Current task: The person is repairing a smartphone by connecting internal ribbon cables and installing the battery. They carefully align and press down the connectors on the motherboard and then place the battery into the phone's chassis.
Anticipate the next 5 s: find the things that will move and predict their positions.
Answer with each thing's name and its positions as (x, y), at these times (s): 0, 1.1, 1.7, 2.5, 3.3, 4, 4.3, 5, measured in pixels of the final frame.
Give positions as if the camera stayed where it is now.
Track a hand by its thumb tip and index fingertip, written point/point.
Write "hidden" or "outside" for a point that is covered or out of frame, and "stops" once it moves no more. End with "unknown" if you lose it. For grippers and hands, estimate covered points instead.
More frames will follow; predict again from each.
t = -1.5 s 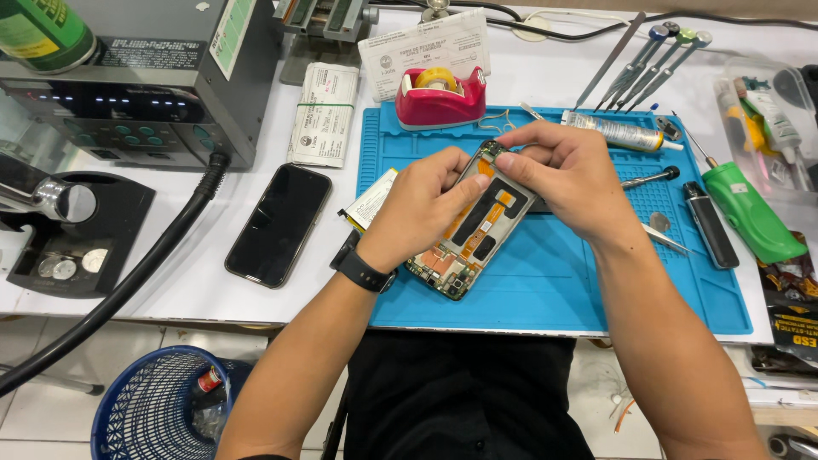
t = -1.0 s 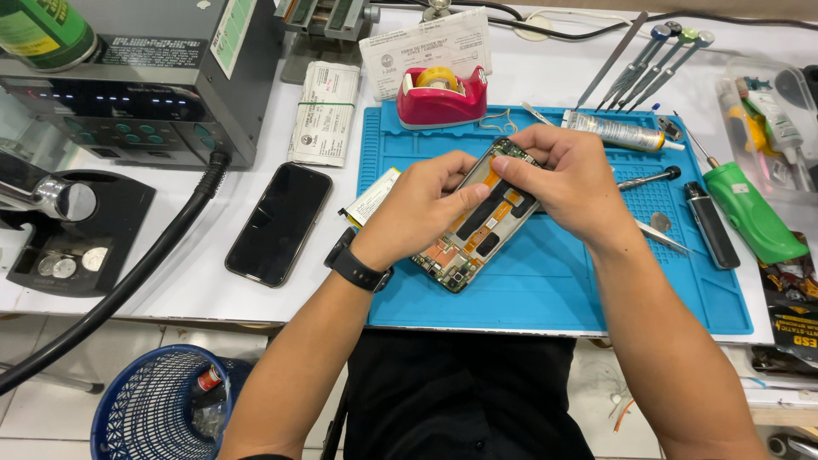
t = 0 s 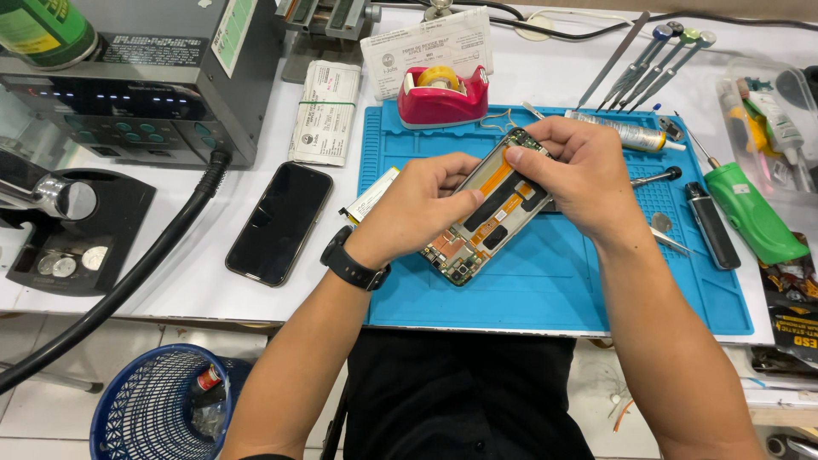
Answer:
opened smartphone chassis: (489, 208) (479, 214) (469, 219) (461, 134) (450, 122) (441, 114) (463, 154) (474, 172)
white phone battery: (372, 198) (372, 198) (372, 198) (372, 198) (397, 207) (506, 164) (599, 94) (500, 168)
left hand: (485, 194)/(501, 175) (477, 195)/(470, 203) (484, 186)/(458, 205) (416, 109)/(423, 96) (389, 98)/(401, 89) (379, 99)/(394, 90) (415, 121)/(425, 116) (425, 125)/(457, 129)
right hand: (508, 156)/(508, 144) (497, 166)/(497, 153) (489, 172)/(488, 161) (600, 86)/(532, 112) (386, 212)/(387, 185) (492, 142)/(499, 116) (615, 86)/(619, 71) (508, 159)/(516, 135)

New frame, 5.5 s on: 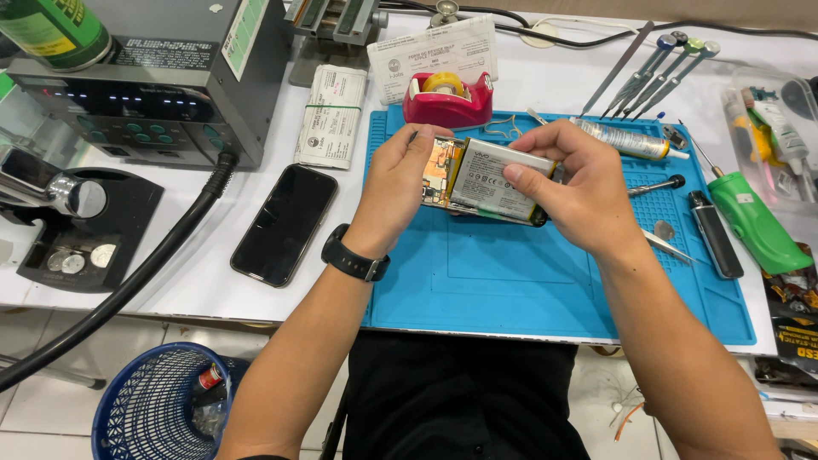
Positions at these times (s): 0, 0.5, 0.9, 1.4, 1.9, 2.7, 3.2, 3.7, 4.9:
opened smartphone chassis: (479, 180) (482, 181) (481, 182) (483, 182) (483, 180) (490, 179) (491, 180) (484, 162) (487, 164)
white phone battery: (501, 180) (497, 184) (497, 184) (495, 184) (497, 181) (506, 180) (507, 181) (499, 161) (502, 163)
left hand: (433, 131)/(462, 135) (431, 135)/(461, 136) (431, 132)/(462, 136) (432, 131)/(464, 137) (462, 146)/(466, 129) (469, 170)/(470, 135) (469, 172)/(470, 136) (450, 151)/(453, 116) (463, 165)/(458, 125)
right hand: (508, 170)/(515, 148) (503, 175)/(511, 152) (500, 175)/(509, 152) (499, 173)/(508, 146) (505, 168)/(511, 144) (507, 168)/(516, 142) (510, 170)/(519, 142) (542, 139)/(528, 113) (539, 132)/(534, 121)

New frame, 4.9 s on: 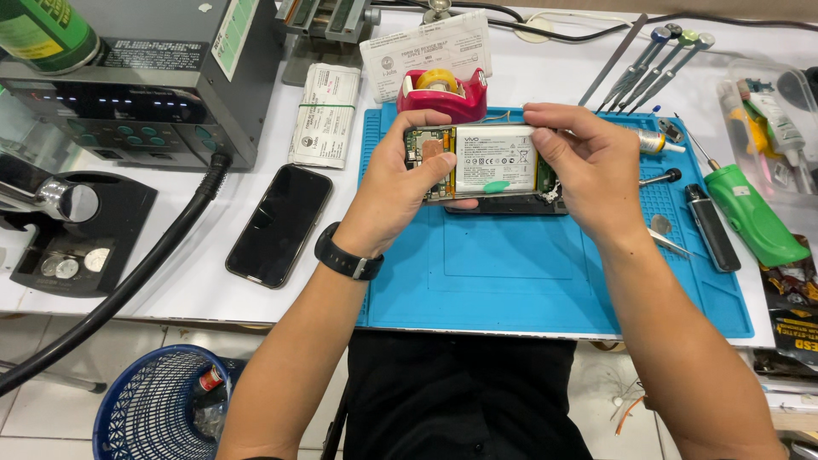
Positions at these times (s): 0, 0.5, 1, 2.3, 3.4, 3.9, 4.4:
opened smartphone chassis: (481, 161) (471, 153) (470, 154) (481, 162) (476, 158) (462, 142) (459, 135)
white phone battery: (495, 160) (486, 151) (486, 152) (493, 162) (490, 158) (475, 150) (466, 153)
left hand: (456, 162)/(450, 122) (452, 155)/(444, 114) (446, 156)/(440, 115) (462, 166)/(456, 119) (453, 160)/(445, 119) (416, 119)/(409, 94) (460, 154)/(453, 109)
right hand: (532, 127)/(527, 116) (523, 136)/(530, 108) (519, 145)/(530, 120) (505, 152)/(503, 135) (539, 121)/(510, 130) (508, 166)/(503, 155) (477, 192)/(483, 171)

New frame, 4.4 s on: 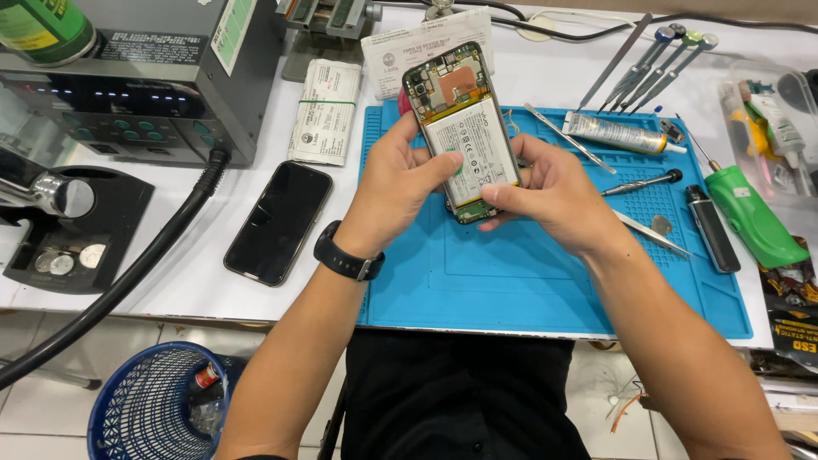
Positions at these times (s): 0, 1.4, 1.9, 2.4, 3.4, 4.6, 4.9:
opened smartphone chassis: (463, 133) (471, 191) (472, 192) (473, 193) (475, 194) (490, 160) (486, 159)
white phone battery: (470, 151) (470, 211) (470, 211) (470, 212) (474, 214) (486, 180) (481, 179)
left hand: (464, 152)/(458, 106) (472, 162)/(475, 162) (473, 166)/(473, 164) (475, 166)/(473, 167) (478, 170)/(478, 163) (473, 156)/(484, 147) (472, 154)/(483, 146)
right hand: (480, 190)/(486, 170) (499, 165)/(494, 176) (493, 166)/(496, 181) (492, 168)/(495, 180) (483, 162)/(486, 177) (500, 157)/(498, 162) (499, 160)/(497, 164)

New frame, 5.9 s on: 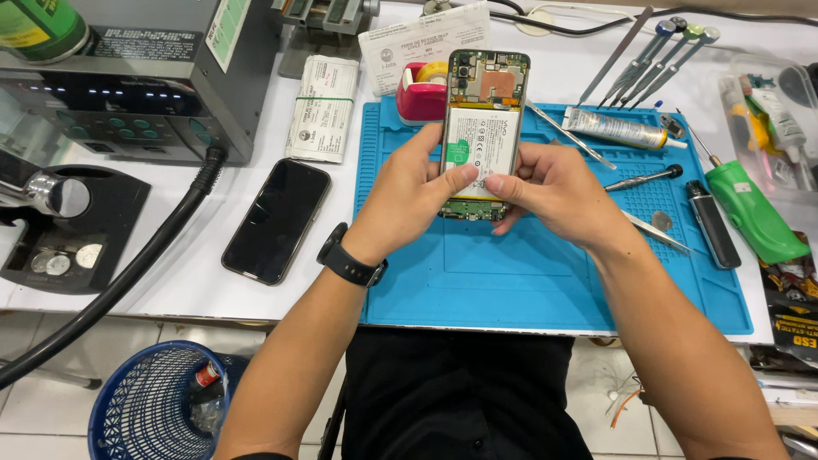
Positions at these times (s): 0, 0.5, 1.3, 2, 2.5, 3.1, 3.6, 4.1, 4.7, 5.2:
opened smartphone chassis: (482, 135) (473, 126) (466, 120) (451, 123) (501, 199) (454, 191) (454, 187) (456, 190) (475, 209) (479, 211)
white phone battery: (479, 153) (474, 143) (467, 136) (462, 136) (510, 186) (454, 177) (454, 173) (457, 176) (477, 200) (483, 204)
small black speaker module: hidden hidden hidden hidden hidden (534, 165) (531, 160) (533, 157) (498, 151) (489, 151)
left hand: (483, 156)/(481, 128) (476, 147)/(470, 124) (470, 142)/(463, 120) (409, 101)/(411, 97) (479, 165)/(491, 152) (450, 138)/(448, 120) (446, 134)/(441, 115) (448, 138)/(443, 120) (477, 167)/(476, 142) (476, 161)/(489, 143)
right hand: (480, 177)/(487, 188) (478, 191)/(479, 184) (469, 201)/(472, 165) (499, 185)/(503, 132) (540, 135)/(548, 122) (553, 152)/(551, 149) (554, 171)/(554, 157) (552, 170)/(553, 158) (529, 153)/(532, 143) (520, 153)/(525, 145)

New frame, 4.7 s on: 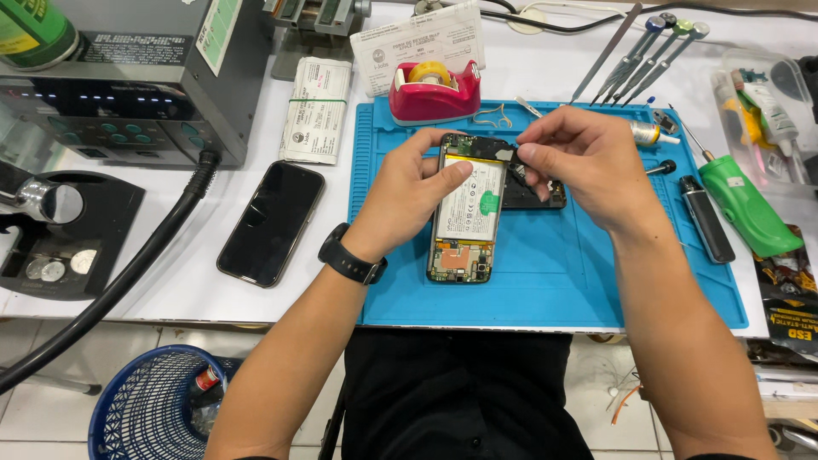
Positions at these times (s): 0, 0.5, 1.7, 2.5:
small black speaker module: (489, 149) (481, 150) (476, 152) (473, 151)
left hand: (469, 167)/(467, 141) (467, 160)/(480, 142) (448, 150)/(472, 159) (448, 147)/(469, 157)
right hand: (521, 151)/(523, 142) (511, 151)/(516, 143) (502, 146)/(506, 138) (498, 141)/(499, 141)

